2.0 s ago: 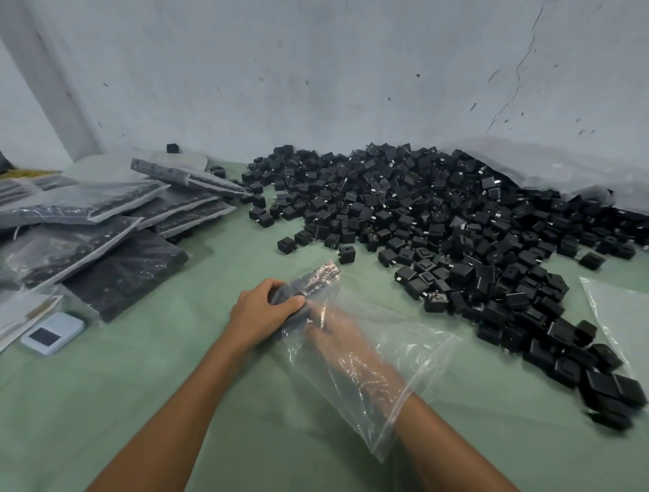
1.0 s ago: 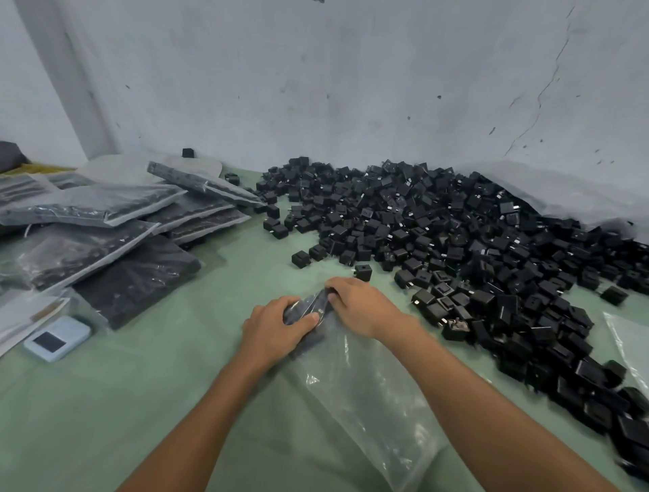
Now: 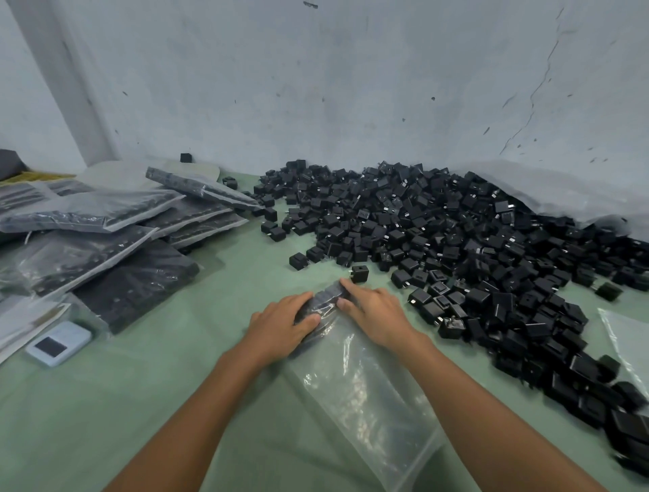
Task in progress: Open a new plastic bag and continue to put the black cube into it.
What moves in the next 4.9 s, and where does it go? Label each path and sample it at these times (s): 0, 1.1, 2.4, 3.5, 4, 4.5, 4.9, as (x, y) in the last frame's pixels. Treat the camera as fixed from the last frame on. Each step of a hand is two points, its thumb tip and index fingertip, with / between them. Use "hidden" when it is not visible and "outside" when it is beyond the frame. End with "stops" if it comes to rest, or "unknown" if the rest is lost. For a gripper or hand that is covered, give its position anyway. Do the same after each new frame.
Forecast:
clear plastic zip bag: (360, 383) (365, 380) (372, 374) (375, 378) (374, 378) stops
black cube with metal pins: (451, 328) (454, 330) (398, 384) (354, 332) hidden hidden hidden
right hand: (340, 299)/(342, 276) (454, 335)/(445, 314) (401, 377)/(374, 368) (346, 340)/(340, 327) (344, 330)/(336, 331) (341, 336)/(339, 319) (345, 329)/(343, 327)

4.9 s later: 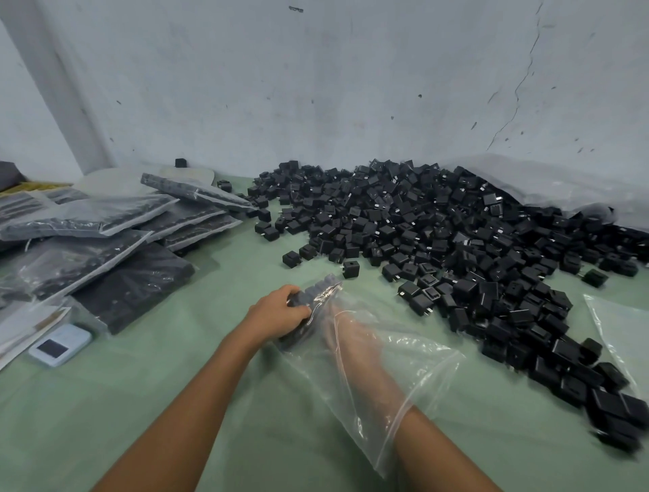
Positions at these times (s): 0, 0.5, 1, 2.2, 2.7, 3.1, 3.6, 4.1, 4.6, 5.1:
clear plastic zip bag: (363, 365) (360, 366) (355, 365) (355, 368) (355, 369) (353, 369) (360, 367) (359, 364) (358, 363) (350, 369)
black cube with metal pins: (494, 350) (494, 350) (494, 350) (494, 349) (474, 354) (499, 351) (412, 393) (353, 322) (351, 315) hidden
left hand: (306, 305)/(302, 293) (317, 293)/(300, 287) (317, 294)/(299, 287) stops
right hand: (336, 322)/(335, 321) (339, 329)/(337, 333) (342, 335)/(337, 337) (490, 333)/(485, 315) (474, 346)/(459, 320) (500, 346)/(486, 334) (424, 397)/(400, 377) (347, 329)/(341, 324) (322, 321)/(331, 307) (325, 324)/(315, 309)

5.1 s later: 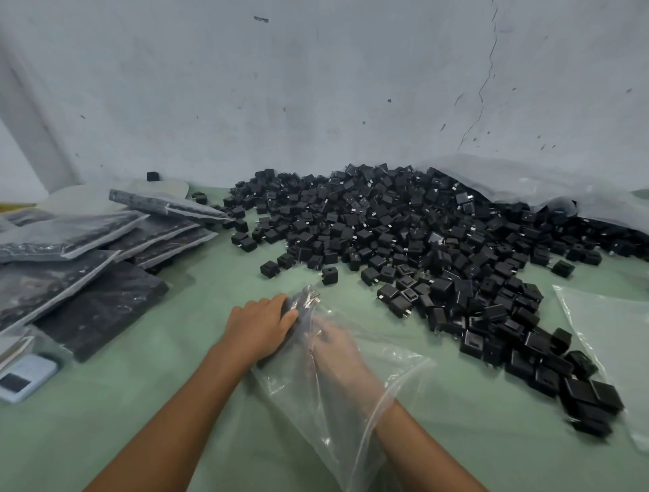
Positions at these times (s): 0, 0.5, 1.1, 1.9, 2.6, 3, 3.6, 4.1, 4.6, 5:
black cube with metal pins: (437, 320) (437, 320) (435, 322) (410, 437) (330, 320) hidden hidden hidden hidden hidden
left hand: (293, 307)/(283, 300) (301, 300)/(290, 309) (301, 300)/(289, 311) (300, 300)/(289, 302) (301, 300)/(289, 311) (301, 300)/(290, 306) (303, 296)/(299, 297) (312, 294)/(299, 292) stops
right hand: (305, 333)/(293, 319) (312, 379)/(314, 359) (448, 316)/(419, 307) (418, 430)/(400, 412) (321, 331)/(319, 316) (322, 324)/(312, 315) (319, 314)/(311, 312) (311, 314)/(302, 306) (441, 382)/(424, 384) (433, 310)/(411, 289)

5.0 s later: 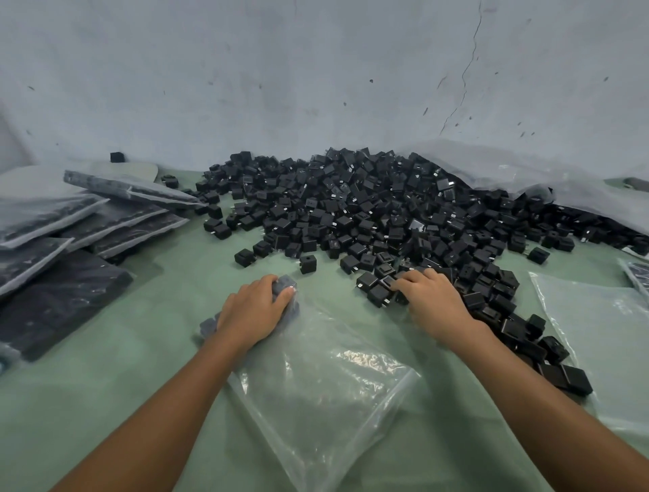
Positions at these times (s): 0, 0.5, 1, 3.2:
black cube with metal pins: (402, 295) (407, 287) (427, 428) hidden
right hand: (412, 299)/(390, 277) (406, 288)/(400, 272) (426, 420)/(404, 400) (315, 331)/(316, 317)

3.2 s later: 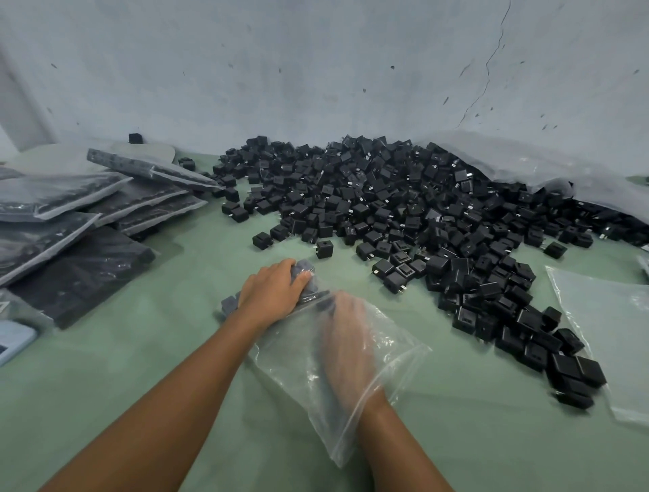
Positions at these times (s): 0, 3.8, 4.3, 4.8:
clear plastic zip bag: (324, 350) (308, 338) (311, 331) (321, 328)
left hand: (306, 268)/(293, 262) (383, 333)/(385, 333) (386, 324)/(389, 324) (391, 323)/(391, 325)

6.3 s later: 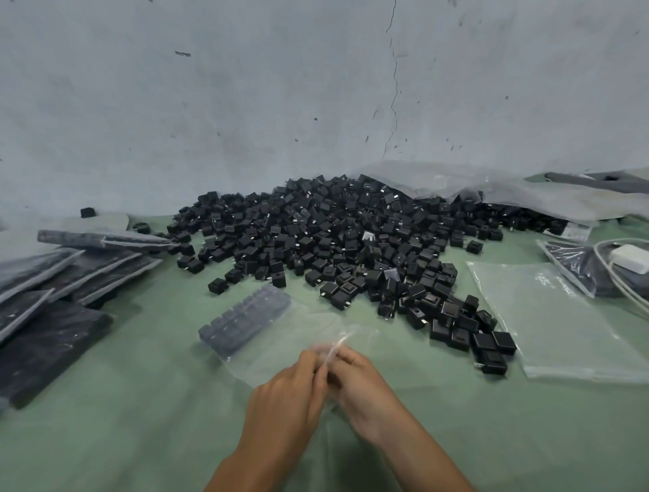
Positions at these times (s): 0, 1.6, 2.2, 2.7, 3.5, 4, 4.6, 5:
clear plastic zip bag: (286, 345) (302, 355) (303, 356) (300, 351) (301, 355) (297, 358) stops
black cube with metal pins: hidden (339, 300) (339, 300) (339, 300) (339, 300) (339, 300) (339, 303) (351, 295)
left hand: (325, 369)/(318, 370) (225, 321)/(228, 314) (215, 329)/(217, 320) (216, 328)/(222, 315) (232, 336)/(222, 316) stops
right hand: (319, 362)/(306, 356) (238, 364)/(246, 355) (238, 364)/(242, 358) (240, 358)/(239, 359) (241, 356)/(254, 359) (283, 376)/(279, 386) (342, 314)/(334, 294) (359, 292)/(353, 285)

